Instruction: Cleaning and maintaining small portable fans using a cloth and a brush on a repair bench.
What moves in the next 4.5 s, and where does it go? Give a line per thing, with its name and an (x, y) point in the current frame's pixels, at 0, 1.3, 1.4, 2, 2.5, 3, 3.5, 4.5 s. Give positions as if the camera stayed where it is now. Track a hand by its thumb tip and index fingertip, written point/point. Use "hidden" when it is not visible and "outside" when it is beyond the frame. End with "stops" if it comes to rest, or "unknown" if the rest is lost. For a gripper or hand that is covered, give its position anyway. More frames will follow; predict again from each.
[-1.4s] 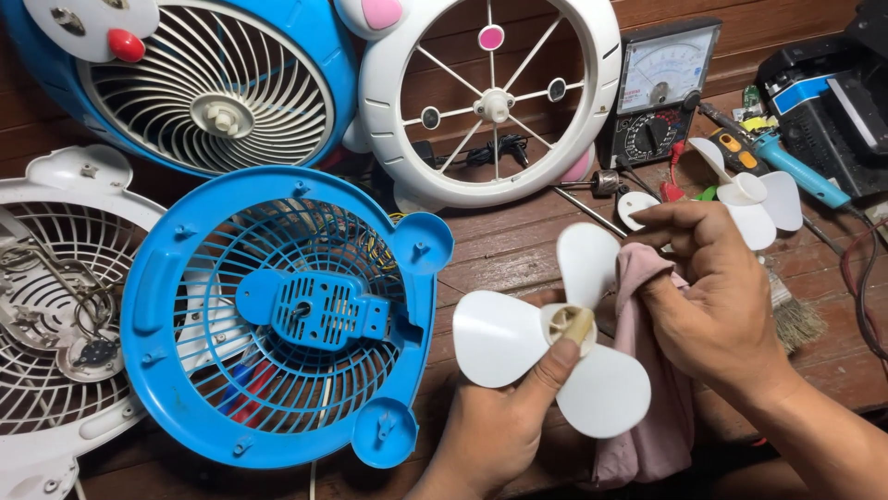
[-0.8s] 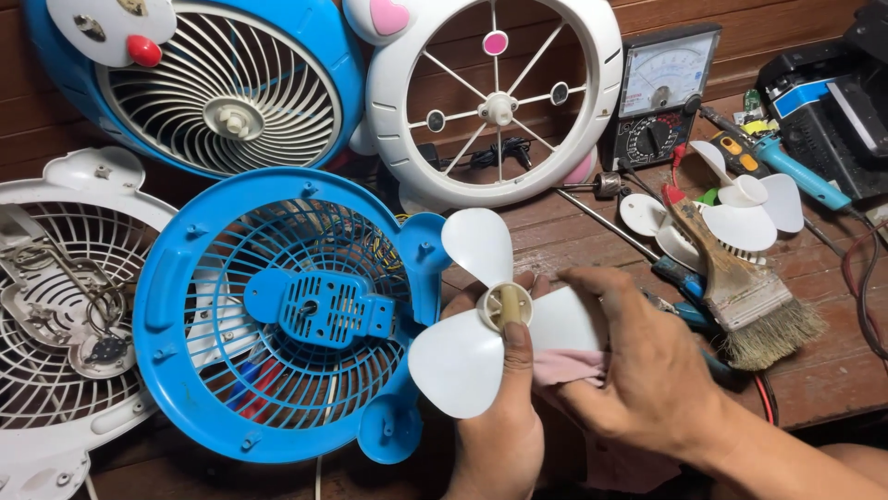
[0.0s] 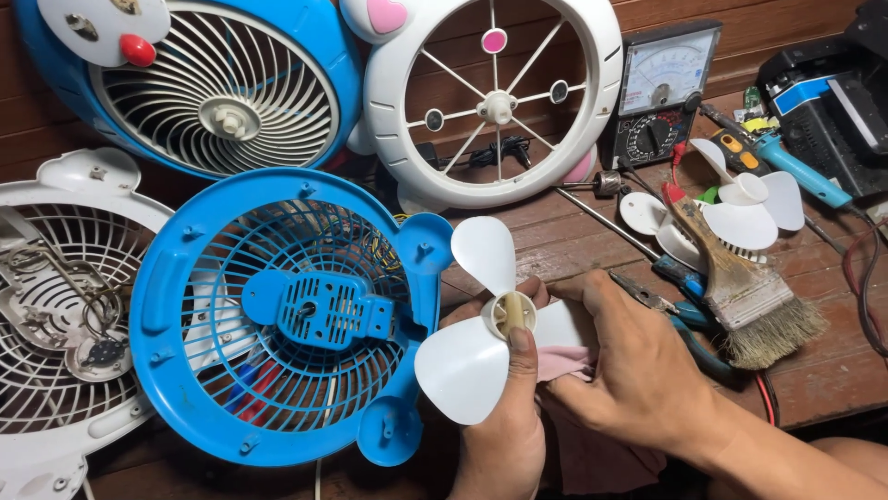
white three-blade fan propeller: (511, 317) (509, 308) (508, 307) (501, 301) (528, 327) (549, 352) stops
pink cloth: (569, 367) (615, 412) (626, 398) (642, 409) (633, 414) (621, 422) (618, 421) (708, 402)
left hand: (525, 329)/(500, 297) (502, 316)/(516, 279) (507, 317)/(518, 280) (516, 309)/(489, 292) (537, 347)/(512, 324) (577, 378)/(536, 353) (580, 369)/(538, 351) (588, 369)/(537, 329)
right hand: (545, 360)/(556, 295) (610, 336)/(568, 308) (619, 310)/(586, 287) (640, 347)/(631, 315) (620, 347)/(598, 335) (609, 367)/(574, 321) (622, 360)/(571, 321) (728, 327)/(717, 325)

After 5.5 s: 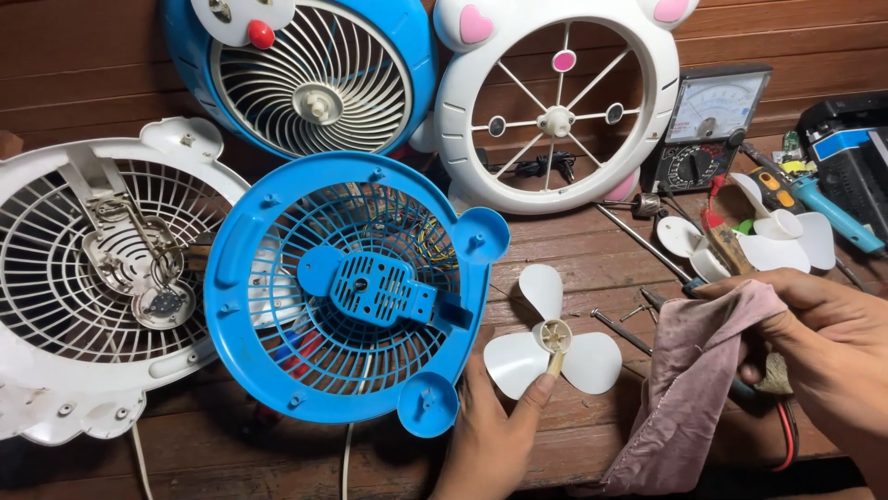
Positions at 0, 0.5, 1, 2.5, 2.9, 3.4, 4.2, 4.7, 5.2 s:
white three-blade fan propeller: (554, 337) (612, 340) (620, 347) (652, 343) (671, 331) (686, 330) (626, 365) (622, 318) (615, 317)
pink cloth: (691, 382) (661, 468) hidden hidden hidden hidden hidden hidden hidden
blue rear fan grille housing: (347, 289) (347, 289) (347, 289) (354, 286) (372, 292) (496, 334) (568, 345) (574, 340) (576, 340)
left hand: (547, 379)/(484, 330) (560, 386)/(541, 348) (624, 447)/(638, 451) (219, 287)/(225, 259) (215, 306)/(267, 277) (338, 322)/(359, 296) (455, 369)/(465, 345) (532, 377)/(490, 300) (546, 375)/(502, 291)
right hand: (735, 286)/(704, 296) (694, 492)/(678, 467) (729, 429)/(702, 309) (664, 371)/(652, 321) (688, 354)/(673, 294) (690, 358)/(693, 305) (647, 388)/(638, 355) (660, 344)/(642, 293) (644, 342)/(620, 291)

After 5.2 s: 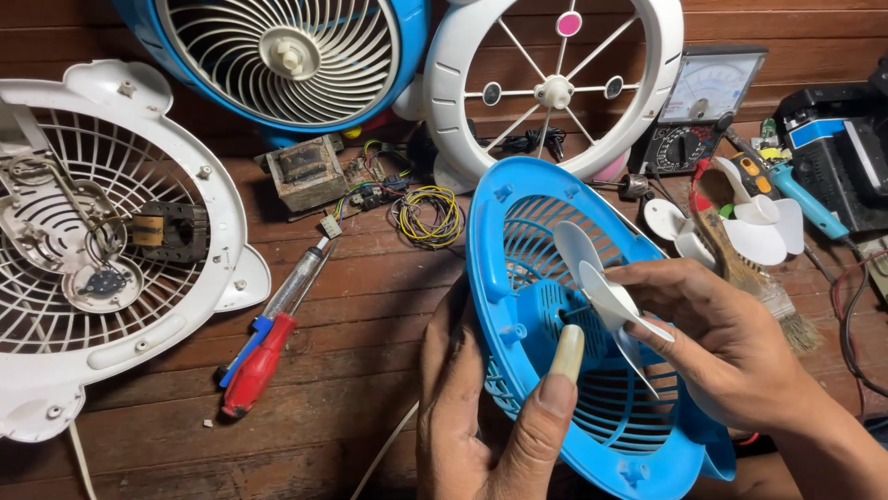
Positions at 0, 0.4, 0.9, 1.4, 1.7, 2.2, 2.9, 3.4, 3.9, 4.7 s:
white three-blade fan propeller: (610, 301) (609, 300) (610, 305) (559, 310) (539, 320) (509, 331) (510, 323) (503, 313) (497, 313) (523, 334)
blue rear fan grille housing: (580, 326) (578, 327) (578, 329) (541, 329) (525, 333) (511, 330) (500, 300) (493, 291) (481, 288) (497, 311)
left hand: (569, 371)/(512, 275) (570, 372)/(512, 274) (571, 375)/(504, 271) (490, 309)/(464, 259) (423, 291)/(426, 266) (400, 298)/(414, 272) (395, 271)/(412, 235) (392, 300)/(402, 255) (362, 294)/(366, 239) (332, 303)/(314, 238)
right hand: (640, 327)/(616, 274) (644, 321)/(620, 271) (641, 320)/(614, 275) (596, 334)/(578, 305) (556, 342)/(543, 322) (509, 317)/(536, 324) (491, 282)/(509, 295) (478, 274)/(493, 288) (474, 251)/(486, 269) (538, 271)/(537, 289)

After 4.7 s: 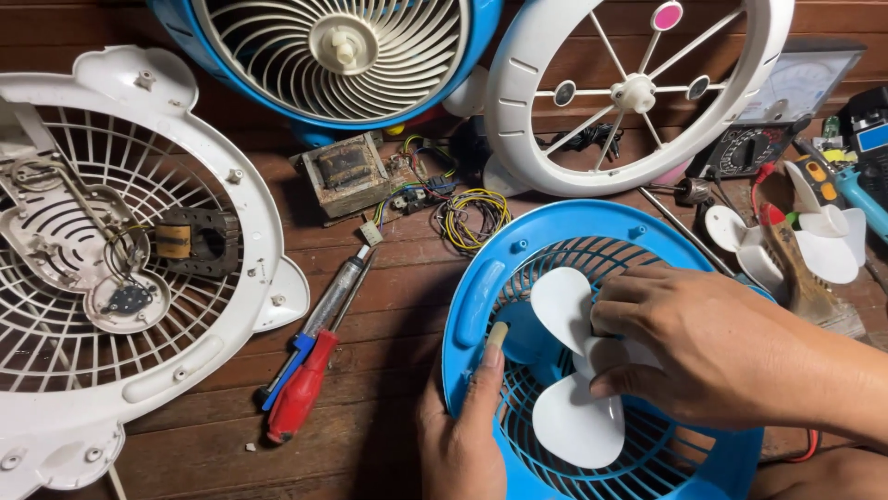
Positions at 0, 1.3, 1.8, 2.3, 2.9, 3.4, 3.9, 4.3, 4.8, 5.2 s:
white three-blade fan propeller: (591, 358) (562, 361) (573, 354) (591, 305) (543, 278) (521, 260) (548, 275) (551, 282) (564, 292) (545, 283)
blue rear fan grille housing: (599, 358) (556, 370) (564, 363) (547, 282) (513, 267) (483, 247) (519, 253) (528, 266) (542, 276) (518, 266)
wooden paintbrush with red tip: (810, 292) (810, 292) (810, 292) (810, 292) (783, 295) (812, 300) (857, 325) (762, 451) (719, 433) (730, 416)
left hand: (406, 341)/(382, 265) (413, 443)/(391, 417) (532, 470)/(447, 412) (619, 376)/(580, 318) (488, 420)/(498, 396) (482, 417)/(487, 395) (497, 422)/(499, 384) (507, 440)/(501, 399) (527, 428)/(527, 393) (508, 431)/(508, 396)
right hand: (613, 293)/(603, 308) (744, 288)/(715, 311) (755, 286)/(754, 334) (832, 280)/(786, 295) (750, 317)/(816, 254) (778, 325)/(836, 258) outside/(878, 311) outside/(812, 432) (662, 486)/(757, 407) (674, 456)/(781, 394)

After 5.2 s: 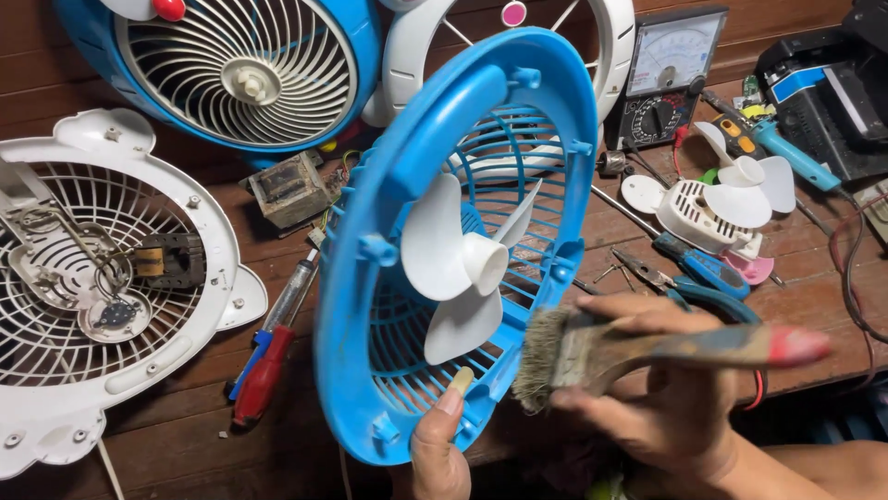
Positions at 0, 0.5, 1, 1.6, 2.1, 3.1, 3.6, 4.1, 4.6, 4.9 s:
white three-blade fan propeller: (481, 262) (484, 262) (487, 265) (439, 244) (458, 256) (465, 251) (458, 240) (432, 218) (466, 245) (425, 223)
blue rear fan grille housing: (455, 250) (458, 250) (461, 254) (390, 227) (418, 243) (431, 238) (418, 221) (388, 203) (437, 222) (376, 212)
wooden paintbrush with red tip: (631, 351) (627, 310) (635, 289) (777, 248) (696, 323) (702, 305) (612, 316) (649, 348) (552, 366) (605, 342)
left hand: (455, 400)/(462, 372) (459, 395)/(461, 364) (470, 386)/(445, 351) (406, 373)/(428, 350) (428, 381)/(426, 351) (428, 373)/(448, 351) (427, 374)/(433, 343) (422, 350)/(433, 315) (447, 370)/(426, 327) (417, 355)/(425, 323)
right hand: (565, 387)/(642, 314) (552, 363)/(619, 293) (557, 336)/(626, 274) (744, 240)/(778, 197) (653, 322)/(664, 307) (669, 293)/(660, 288) (613, 335)/(584, 317) (610, 354)/(621, 333) (539, 350)/(553, 355) (589, 337)/(590, 336)

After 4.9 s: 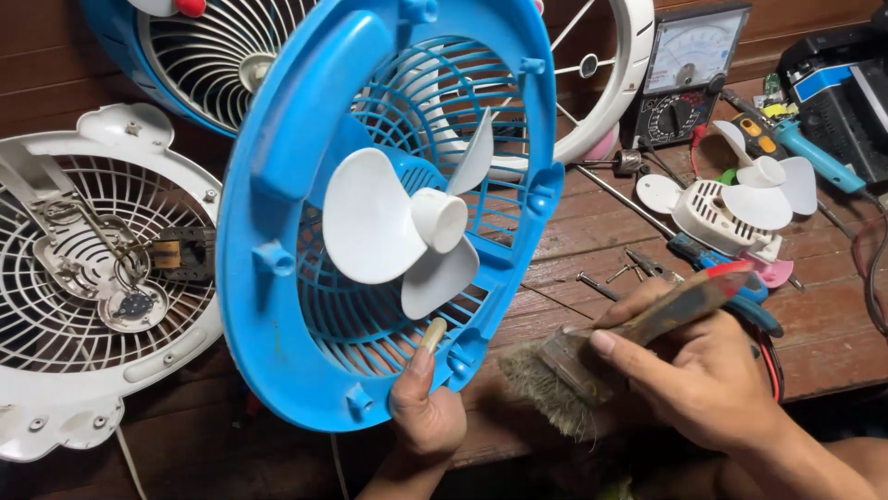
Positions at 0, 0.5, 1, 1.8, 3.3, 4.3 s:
white three-blade fan propeller: (437, 221) (466, 235) (456, 241) (505, 279) (481, 268) (503, 276)
blue rear fan grille housing: (388, 208) (433, 219) (419, 228) (480, 278) (457, 267) (482, 273)
wooden paintbrush with red tip: (617, 344) (565, 368) (741, 305) (758, 246) (759, 282) (730, 259)
left hand: (426, 352)/(435, 320) (439, 357)/(445, 324) (418, 372)/(416, 360) (448, 400)/(442, 373) (446, 388)/(427, 371) (444, 397)/(427, 367)
right hand: (601, 339)/(602, 338) (555, 363)/(561, 363) (702, 300)/(730, 281) (720, 239)/(762, 223) (698, 262)/(725, 253) (674, 259)/(708, 239)

